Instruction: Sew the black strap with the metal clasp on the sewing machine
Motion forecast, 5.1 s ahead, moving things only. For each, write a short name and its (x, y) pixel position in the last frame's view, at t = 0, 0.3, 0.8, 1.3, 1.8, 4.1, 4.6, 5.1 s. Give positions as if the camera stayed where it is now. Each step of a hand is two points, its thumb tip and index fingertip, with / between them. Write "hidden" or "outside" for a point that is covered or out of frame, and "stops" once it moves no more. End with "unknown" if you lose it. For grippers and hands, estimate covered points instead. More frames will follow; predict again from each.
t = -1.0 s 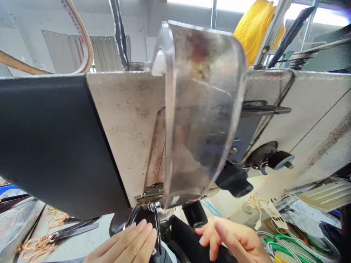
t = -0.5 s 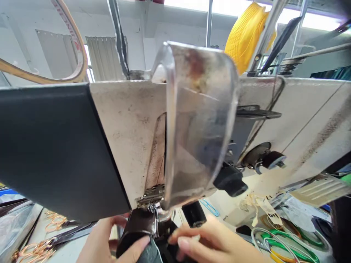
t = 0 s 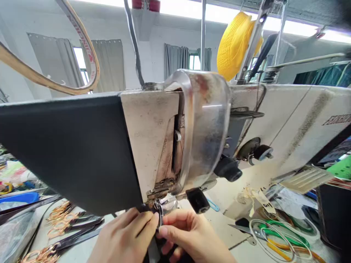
black strap with metal clasp: (156, 235) (155, 233) (155, 235) (155, 233) (157, 234) (164, 227) (165, 229) (167, 229)
left hand: (150, 228)/(161, 220) (146, 224)/(158, 214) (152, 221)/(157, 214) (153, 221)/(157, 215) (148, 220)/(155, 213) unknown
right hand: (158, 230)/(159, 227) (160, 224)/(160, 220) (160, 223)/(162, 221) (162, 217)/(159, 222) (159, 212)/(168, 229) (183, 209)/(175, 222) (186, 215)/(175, 221) (188, 222)/(165, 211)

